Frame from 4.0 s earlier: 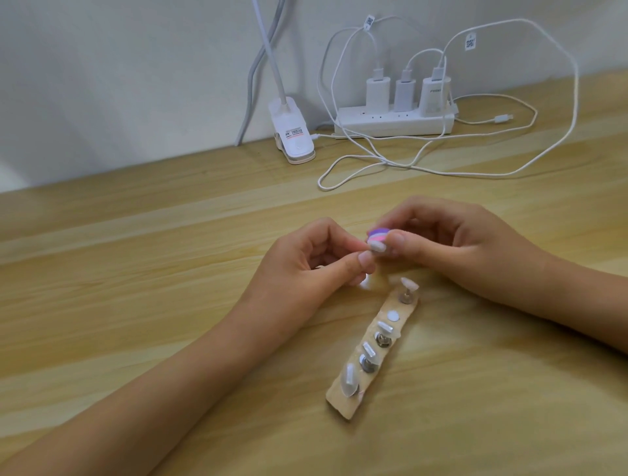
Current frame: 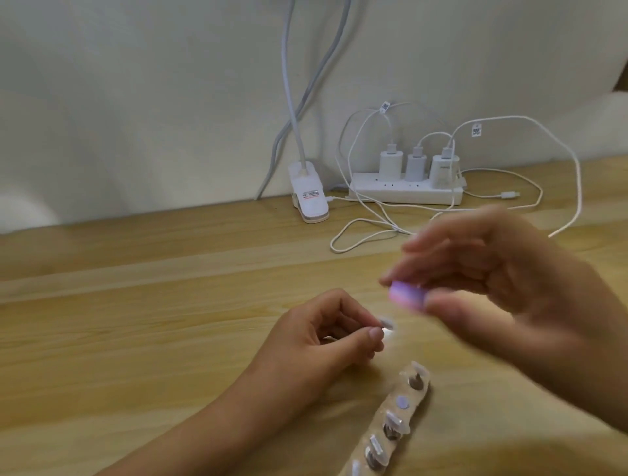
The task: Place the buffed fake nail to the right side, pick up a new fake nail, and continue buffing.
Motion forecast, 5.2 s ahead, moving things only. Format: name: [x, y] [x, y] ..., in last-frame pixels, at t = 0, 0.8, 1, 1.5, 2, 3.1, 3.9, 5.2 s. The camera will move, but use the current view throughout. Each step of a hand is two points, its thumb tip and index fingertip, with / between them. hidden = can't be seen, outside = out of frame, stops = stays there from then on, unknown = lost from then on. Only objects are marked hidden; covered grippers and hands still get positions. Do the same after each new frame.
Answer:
pink and purple nail buffer: hidden [392, 321] [392, 320] [398, 315] [396, 319] [394, 308] [403, 297] [417, 283]
cardboard nail holder strip: [389, 430] [389, 430] [389, 430] [389, 430] [389, 430] [389, 430] [389, 430] [370, 377]
fake nail on metal stand: hidden [386, 332] [387, 331] [389, 332] [388, 327] [379, 320] [415, 399] [384, 335]
fake nail on metal stand: [394, 426] [394, 426] [394, 426] [394, 426] [394, 426] [394, 426] [394, 426] [377, 355]
fake nail on metal stand: [377, 452] [377, 452] [377, 452] [377, 452] [377, 452] [377, 452] [377, 452] [370, 378]

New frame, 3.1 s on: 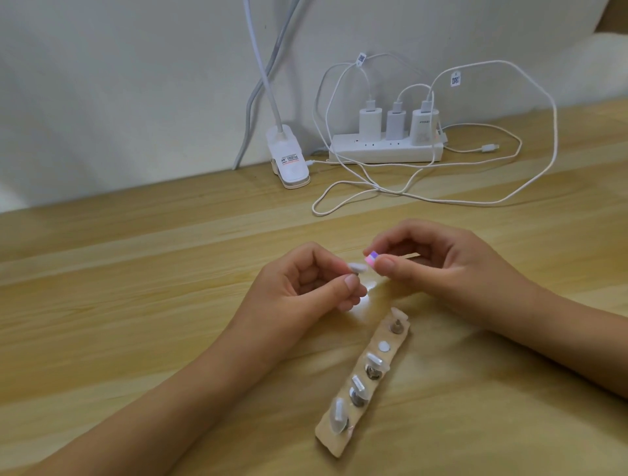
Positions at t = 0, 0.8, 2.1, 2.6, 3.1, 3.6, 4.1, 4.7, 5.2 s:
pink and purple nail buffer: [373, 259] [382, 248] [394, 232] [394, 233] [389, 244] [378, 275] [377, 283] [374, 278] [376, 272]
cardboard nail holder strip: [363, 382] [363, 382] [352, 325] [391, 353] [416, 381] stops
fake nail on metal stand: [357, 270] [394, 340] [364, 285] [390, 305] [414, 329] stops
fake nail on metal stand: [375, 366] [375, 366] [358, 305] [388, 328] [372, 298] [374, 290] hidden hidden hidden
fake nail on metal stand: [359, 392] [359, 392] [351, 326] [395, 356] [425, 388] stops
left hand: [354, 282]/[350, 278] [389, 342]/[391, 329] [353, 319]/[359, 307] [392, 341]/[384, 339] [393, 315]/[381, 315] [380, 301]/[381, 304] [382, 289]/[374, 299] [382, 290]/[369, 300] [372, 292]/[370, 297]
right hand: [379, 268]/[369, 261] [390, 242]/[374, 243] [411, 217]/[388, 226] [410, 213]/[391, 226] [391, 227]/[380, 238] [374, 279]/[368, 265] [368, 293]/[362, 264] [366, 290]/[363, 265] [377, 278]/[367, 258]

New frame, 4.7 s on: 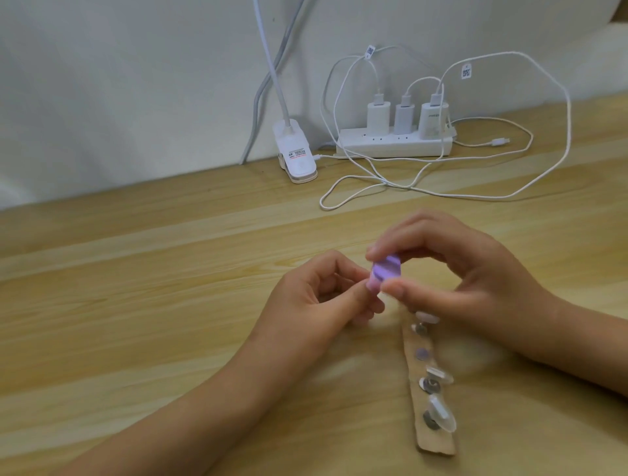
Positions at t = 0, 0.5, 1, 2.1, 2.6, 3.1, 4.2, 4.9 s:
pink and purple nail buffer: [385, 272] [387, 265] [387, 262] [391, 254] [390, 257] [385, 265] [392, 260] [385, 259]
fake nail on metal stand: hidden hidden [370, 266] [381, 270] [381, 270] [384, 277] stops
left hand: [392, 283]/[380, 293] [382, 285]/[381, 290] [378, 278]/[371, 285] [384, 288]/[370, 286] [382, 285]/[369, 285] [386, 292]/[374, 291] stops
right hand: [376, 283]/[373, 259] [388, 271]/[377, 252] [387, 272]/[382, 246] [399, 245]/[375, 232] [399, 247]/[377, 251] [397, 254]/[368, 253] [402, 252]/[373, 257] [399, 258]/[362, 260]

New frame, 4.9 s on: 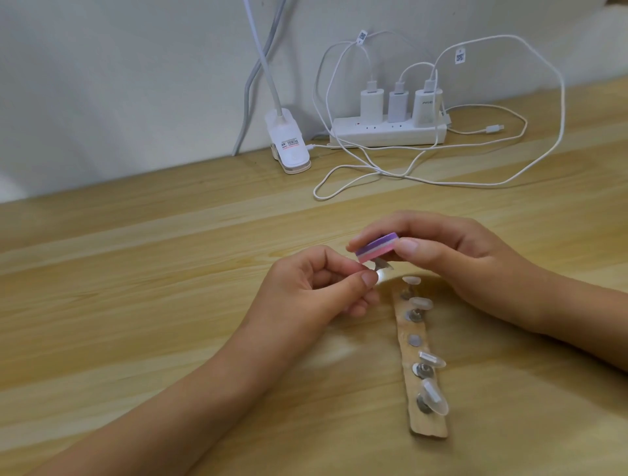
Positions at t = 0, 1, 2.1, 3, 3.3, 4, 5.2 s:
pink and purple nail buffer: [377, 246] [375, 247] [372, 246] [386, 225] [377, 237] [382, 227] [377, 280]
fake nail on metal stand: [381, 264] [380, 263] [363, 249] [368, 249] [364, 246] [361, 243] [353, 267]
left hand: [378, 277]/[369, 278] [379, 277]/[374, 280] [364, 264]/[363, 261] [366, 263]/[365, 260] [361, 255]/[363, 253] [355, 257]/[355, 254] [351, 254]/[357, 238]
right hand: [391, 245]/[355, 248] [392, 239]/[373, 238] [383, 250]/[357, 222] [389, 245]/[368, 203] [389, 250]/[367, 210] [382, 249]/[370, 204] [386, 285]/[367, 246]

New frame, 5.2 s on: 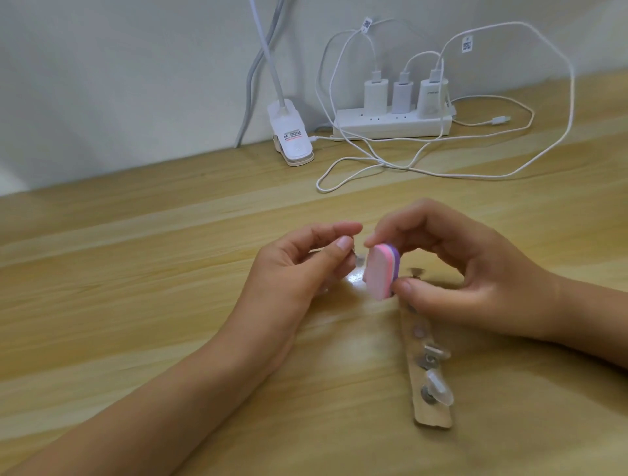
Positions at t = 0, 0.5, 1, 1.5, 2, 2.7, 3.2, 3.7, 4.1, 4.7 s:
pink and purple nail buffer: [382, 271] [397, 213] [384, 234] [386, 224] [381, 234] [379, 244] [386, 224] [389, 236] [388, 242] [385, 240]
fake nail on metal stand: [357, 259] [366, 237] [375, 238] [375, 241] [375, 246] [369, 239] [369, 237] [375, 250] [374, 246] [373, 241]
left hand: [355, 246]/[362, 229] [369, 256]/[372, 243] [371, 256]/[373, 249] [371, 257]/[372, 254] [372, 259]/[372, 257] [368, 256]/[367, 252] [371, 256]/[371, 249] [376, 258]/[377, 255] [380, 259]/[381, 255] [372, 257]/[373, 252]
right hand: [390, 276]/[372, 237] [401, 230]/[396, 186] [394, 233]/[376, 206] [395, 228]/[374, 206] [391, 234]/[367, 210] [392, 241]/[375, 214] [397, 231]/[381, 205] [381, 243]/[363, 218] [383, 249]/[363, 222] [387, 242]/[385, 214]

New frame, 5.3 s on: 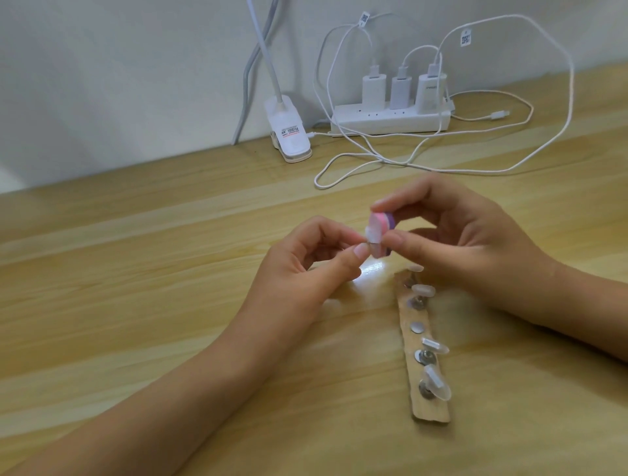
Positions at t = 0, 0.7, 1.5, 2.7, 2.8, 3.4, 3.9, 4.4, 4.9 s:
pink and purple nail buffer: [383, 232] [382, 232] [399, 208] [402, 204] [400, 207] [400, 203] [395, 206] [393, 203] [380, 232]
cardboard nail holder strip: [420, 345] [420, 345] [420, 345] [420, 345] [420, 345] [417, 328] [420, 352] stops
fake nail on metal stand: [421, 295] [421, 295] [421, 295] [421, 295] [421, 295] [409, 278] [415, 299] stops
fake nail on metal stand: [372, 236] [373, 245] [375, 235] [424, 313] [424, 313] [413, 292] [422, 315] [418, 320] [418, 320]
fake nail on metal stand: [432, 351] [432, 351] [432, 351] [432, 351] [432, 351] [432, 328] [438, 356] [361, 235] [366, 239]
left hand: [369, 251]/[369, 249] [368, 255]/[374, 253] [371, 250]/[375, 247] [416, 336]/[427, 331] [421, 341]/[436, 327] [417, 323]/[419, 324] [417, 357]/[427, 354] [374, 252]/[383, 242] [378, 254]/[388, 248]
right hand: [384, 235]/[380, 207] [380, 246]/[362, 221] [399, 211]/[393, 191] [413, 189]/[390, 177] [402, 193]/[386, 181] [414, 189]/[384, 179] [405, 194]/[377, 185] [402, 199]/[383, 180] [389, 241]/[360, 226]

